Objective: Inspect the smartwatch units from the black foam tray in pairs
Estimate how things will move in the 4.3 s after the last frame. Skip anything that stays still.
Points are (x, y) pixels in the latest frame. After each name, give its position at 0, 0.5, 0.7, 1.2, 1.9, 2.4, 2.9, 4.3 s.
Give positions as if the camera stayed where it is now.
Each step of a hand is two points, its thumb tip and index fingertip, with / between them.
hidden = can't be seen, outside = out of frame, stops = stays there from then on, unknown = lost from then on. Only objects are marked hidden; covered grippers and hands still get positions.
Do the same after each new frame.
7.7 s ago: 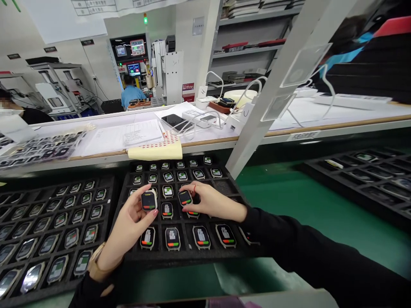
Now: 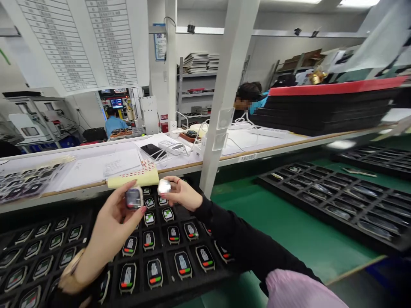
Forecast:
square smartwatch unit: (134, 198) (149, 198) (146, 194) (140, 182) (140, 182) (144, 185) (147, 187) (170, 192)
square smartwatch unit: (164, 187) (164, 191) (164, 193) (164, 176) (165, 179) (165, 180) (164, 184) (200, 182)
left hand: (144, 206)/(134, 183) (157, 208)/(151, 187) (154, 203)/(147, 182) (148, 189)/(141, 168) (149, 188)/(143, 168) (152, 190)/(146, 172) (153, 192)/(148, 175) (178, 199)/(175, 183)
right hand: (160, 197)/(162, 182) (163, 203)/(160, 187) (165, 197)/(160, 188) (168, 171)/(161, 168) (165, 188)/(160, 169) (165, 187)/(160, 170) (163, 192)/(159, 176) (196, 195)/(192, 173)

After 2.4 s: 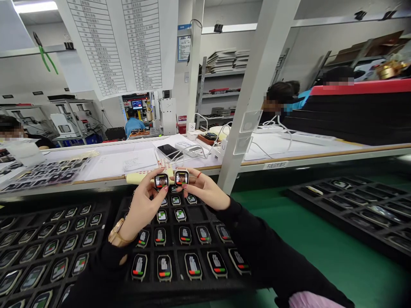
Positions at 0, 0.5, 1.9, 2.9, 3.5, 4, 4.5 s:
square smartwatch unit: (161, 181) (163, 183) (185, 191) (200, 206) (199, 215) (195, 218) (195, 218)
square smartwatch unit: (182, 178) (180, 181) (218, 183) (220, 203) (212, 213) (211, 217) (211, 217)
left hand: (168, 186)/(164, 169) (169, 188)/(165, 172) (193, 199)/(191, 183) (201, 215)/(204, 199) (206, 229)/(203, 211) (164, 208)/(161, 198) (123, 199)/(123, 199)
right hand: (181, 185)/(177, 169) (179, 189)/(175, 174) (212, 196)/(209, 174) (219, 213)/(210, 195) (214, 219)/(207, 205) unknown

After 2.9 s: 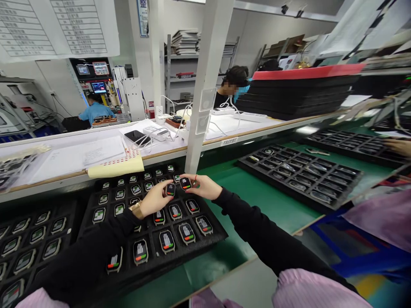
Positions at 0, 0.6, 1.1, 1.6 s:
square smartwatch unit: (170, 189) (170, 198) (166, 201) (166, 201)
square smartwatch unit: (186, 183) (180, 193) (179, 196) (179, 196)
left hand: (171, 197)/(173, 182) (177, 208)/(173, 193) (136, 198)/(133, 189) (89, 198)/(89, 199)
right hand: (186, 191)/(178, 177) (183, 198)/(177, 186) unknown

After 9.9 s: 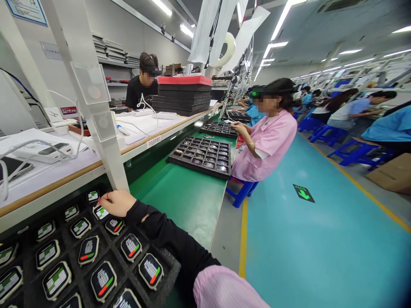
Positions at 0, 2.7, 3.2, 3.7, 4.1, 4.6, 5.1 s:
right hand: (99, 201)/(99, 205) (141, 201)/(141, 209) (105, 249)/(102, 252) unknown

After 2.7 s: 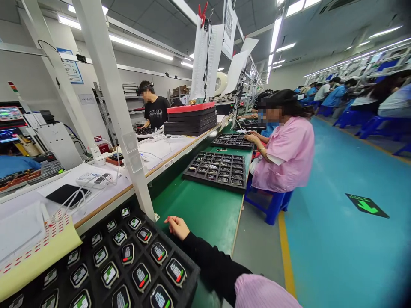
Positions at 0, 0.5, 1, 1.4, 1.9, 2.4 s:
right hand: (164, 216)/(165, 223) (149, 242)/(145, 247) outside outside (134, 281)/(129, 291) (107, 267)/(119, 274)

